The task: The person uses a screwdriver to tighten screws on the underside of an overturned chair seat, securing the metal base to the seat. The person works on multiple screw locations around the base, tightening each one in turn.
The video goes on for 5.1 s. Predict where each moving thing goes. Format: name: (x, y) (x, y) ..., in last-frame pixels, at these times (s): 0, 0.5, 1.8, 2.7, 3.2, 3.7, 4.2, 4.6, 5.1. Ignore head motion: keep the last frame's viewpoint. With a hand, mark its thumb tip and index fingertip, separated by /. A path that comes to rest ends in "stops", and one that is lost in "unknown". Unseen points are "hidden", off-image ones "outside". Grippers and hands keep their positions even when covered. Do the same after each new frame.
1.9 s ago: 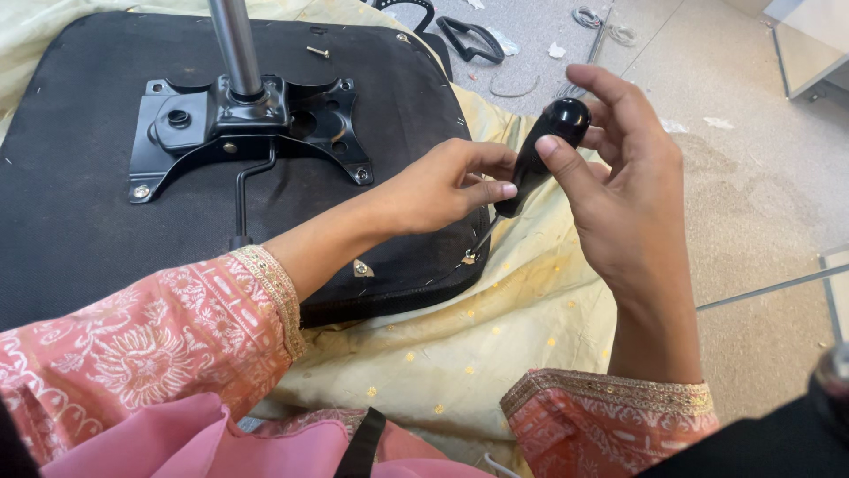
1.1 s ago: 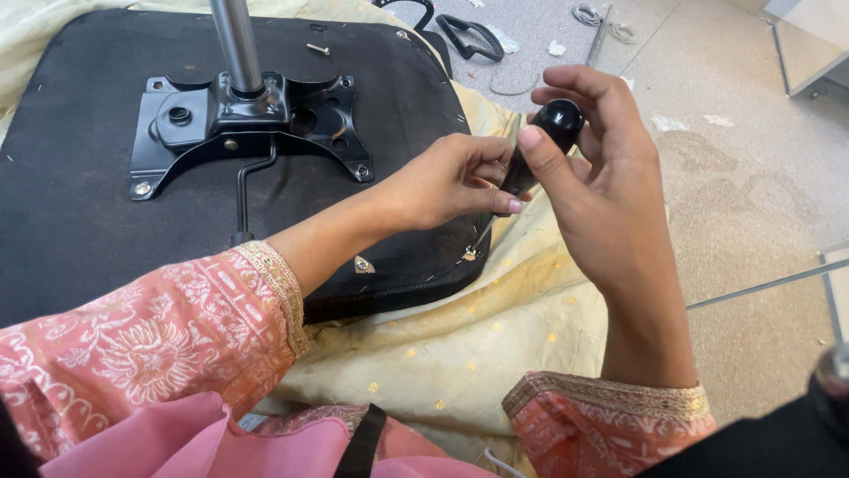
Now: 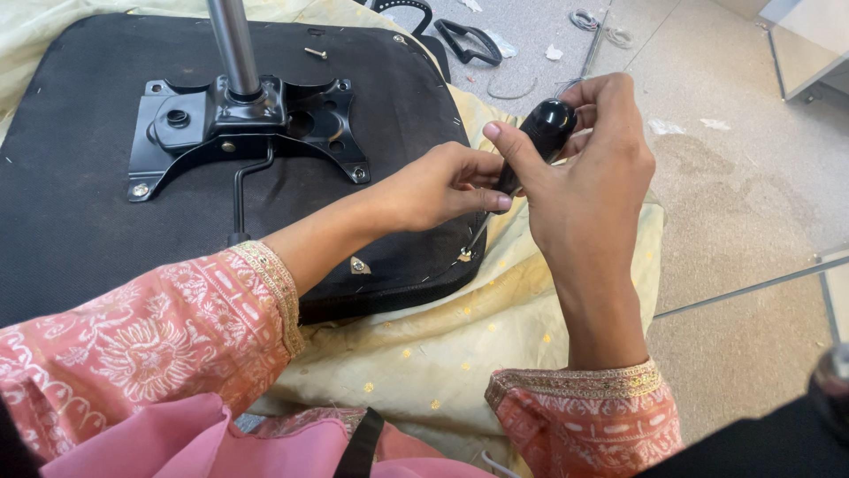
left hand: (511, 205)/(525, 193) (506, 203)/(521, 194) (504, 210)/(502, 211) (501, 208)/(503, 206) (500, 201)/(501, 202) (506, 202)/(517, 197) (507, 205)/(514, 200) (507, 200)/(488, 204) (504, 209)/(496, 207)
right hand: (492, 133)/(566, 115) (513, 148)/(531, 94) (502, 151)/(544, 76) (492, 129)/(557, 96) (474, 138)/(533, 112) (513, 142)/(522, 66) (508, 138)/(539, 79) (505, 127)/(560, 97) (493, 138)/(555, 102)

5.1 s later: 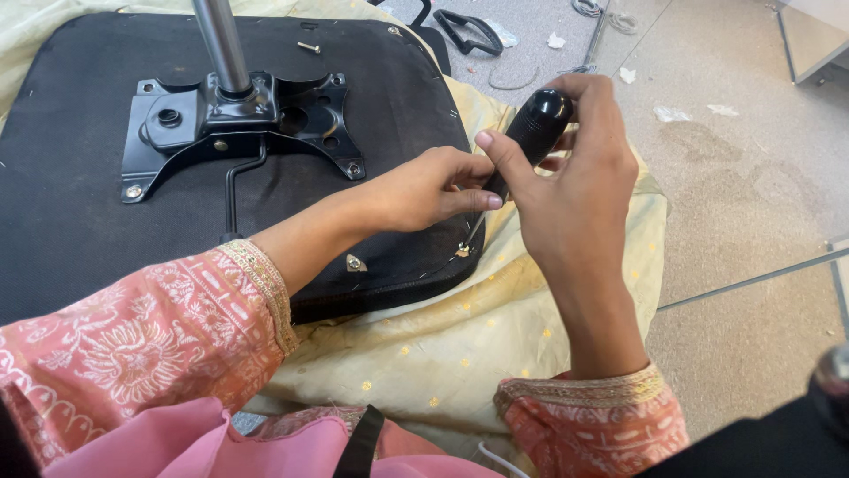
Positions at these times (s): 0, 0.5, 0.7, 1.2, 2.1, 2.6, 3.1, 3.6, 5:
black-handled screwdriver: (523, 147) (511, 137) (515, 133) (523, 138) (499, 134) (502, 128) (517, 136) (523, 138) (384, 179)
left hand: (498, 203)/(489, 201) (495, 194)/(497, 195) (494, 192)/(495, 189) (492, 191)/(507, 183) (494, 195)/(475, 190) (492, 192)/(475, 186) (490, 199)/(502, 186) (464, 178)/(474, 174) (251, 252)/(266, 242)
right hand: (483, 130)/(546, 92) (505, 148)/(530, 69) (504, 143)/(539, 65) (503, 140)/(560, 83) (484, 142)/(490, 60) (486, 138)/(509, 63) (486, 130)/(547, 66) (483, 133)/(554, 83) (350, 180)/(398, 107)

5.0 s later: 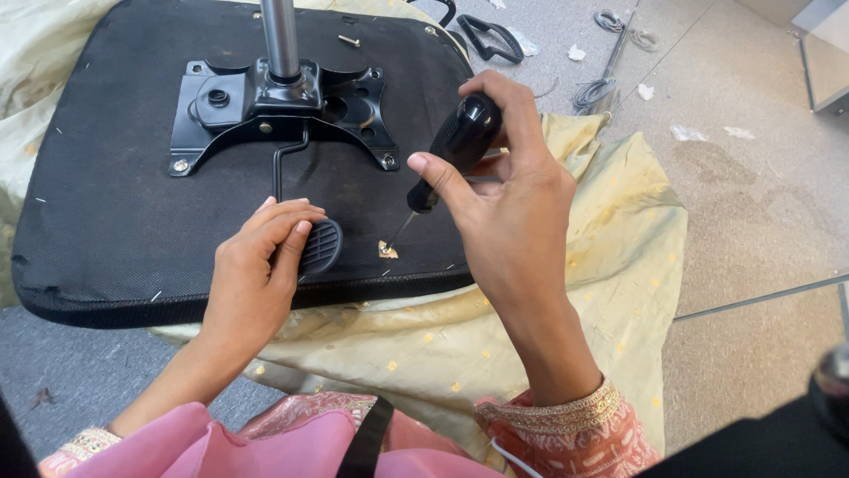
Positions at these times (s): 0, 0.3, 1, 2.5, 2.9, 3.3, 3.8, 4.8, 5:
black-handled screwdriver: (448, 157) (445, 154) (423, 143) (404, 151) (424, 158) (424, 159) (435, 155) (482, 158) (477, 148)
left hand: (306, 222)/(318, 215) (309, 213)/(321, 207) (416, 202)/(408, 172) (407, 202)/(408, 185) (414, 213)/(406, 186) (417, 210)/(411, 183) (416, 222)/(363, 215) (394, 240)/(365, 258) (398, 242)/(365, 260)
right hand: (416, 156)/(470, 89) (392, 152)/(463, 98) (407, 141)/(436, 38) (421, 151)/(385, 86) (384, 126)/(458, 120) (388, 127)/(461, 133) (400, 125)/(472, 134) (459, 119)/(518, 126) (458, 108)/(509, 110)

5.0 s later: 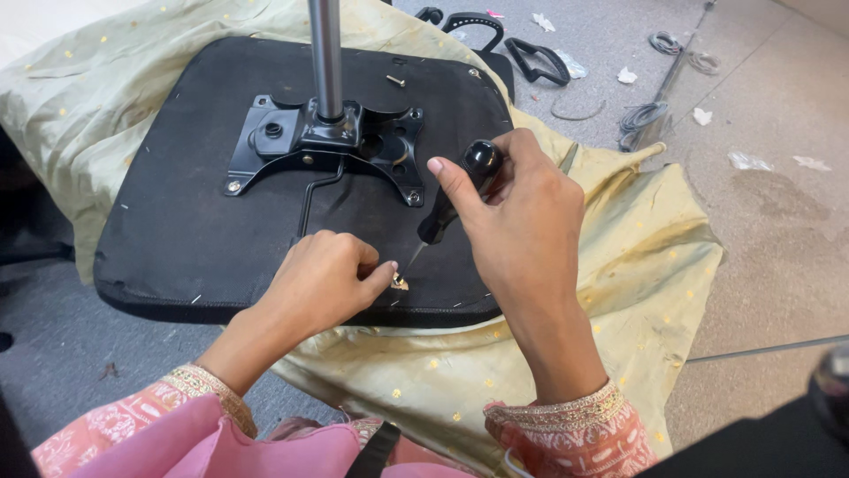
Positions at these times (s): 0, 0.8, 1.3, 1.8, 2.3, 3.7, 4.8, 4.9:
black-handled screwdriver: (454, 198) (351, 119) (329, 126) (327, 122) (328, 122) (335, 128) (336, 127) (344, 126)
silver screw: (395, 81) (395, 81) (406, 111) (417, 143) (429, 177) (408, 188) stops
left hand: (392, 270)/(364, 283) (369, 155)/(354, 140) (358, 146)/(346, 131) (356, 147)/(347, 133) (358, 149)/(351, 140) (362, 155)/(353, 147) stops
right hand: (436, 164)/(486, 165) (424, 79)/(424, 70) (394, 95)/(390, 74) (449, 107)/(442, 106) (439, 181)/(433, 175) (406, 179)/(411, 179) (436, 136)/(439, 178) (430, 130)/(431, 155)

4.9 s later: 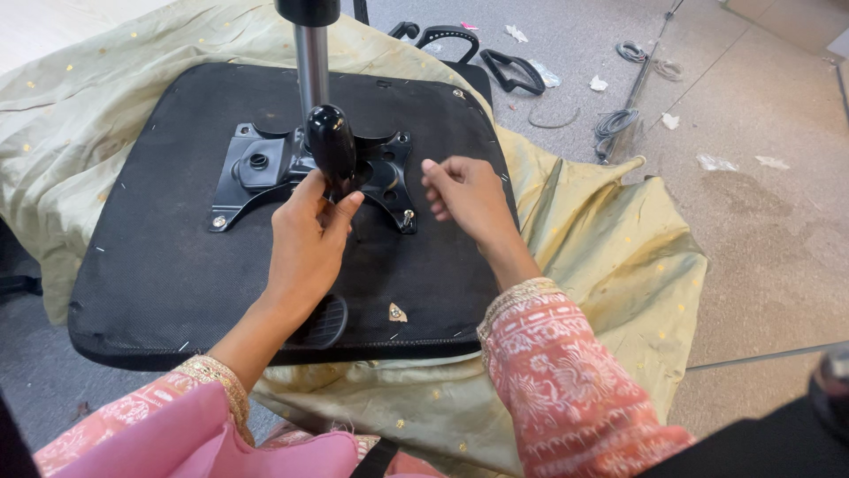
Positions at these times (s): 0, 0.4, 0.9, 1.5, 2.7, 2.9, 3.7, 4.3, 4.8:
black-handled screwdriver: (337, 162) (416, 173) (475, 176) (452, 124) (434, 134) (427, 133) (427, 126) (423, 120) (415, 123)
left hand: (360, 195)/(347, 183) (404, 214)/(392, 178) (341, 211)/(279, 138) (412, 222)/(405, 203) (414, 223)/(408, 209) (413, 221)/(407, 207) (414, 223)/(409, 215) stops
right hand: (423, 159)/(424, 183) (395, 149)/(403, 126) (462, 126)/(484, 118) (435, 64)/(463, 52) (403, 82)/(424, 45) (407, 93)/(419, 25) (397, 88)/(411, 37) (390, 76)/(437, 49) (390, 90)/(420, 59)

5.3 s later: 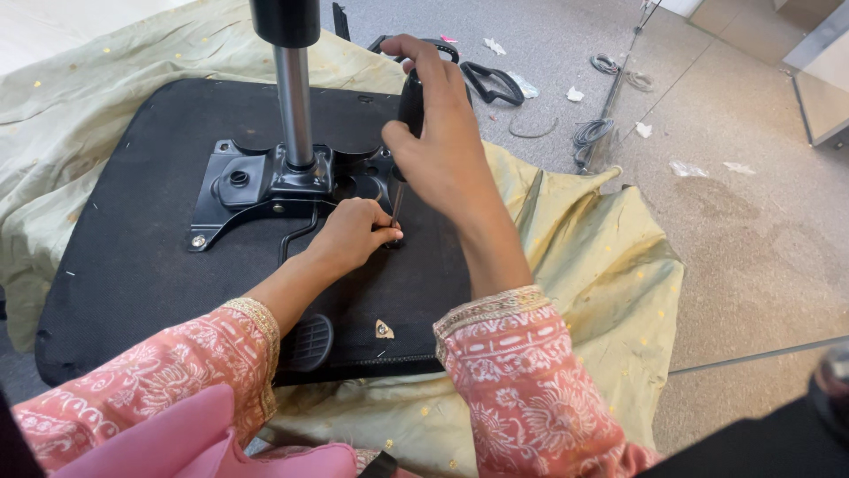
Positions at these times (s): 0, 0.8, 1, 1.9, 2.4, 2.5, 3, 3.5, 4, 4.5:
right hand: (393, 124)/(392, 42) (396, 97)/(398, 49) (383, 105)/(400, 57) (386, 122)/(403, 65) (405, 125)/(437, 41) (386, 124)/(420, 30) (392, 92)/(422, 49) (403, 82)/(420, 51) (376, 107)/(437, 74) (384, 114)/(414, 56)

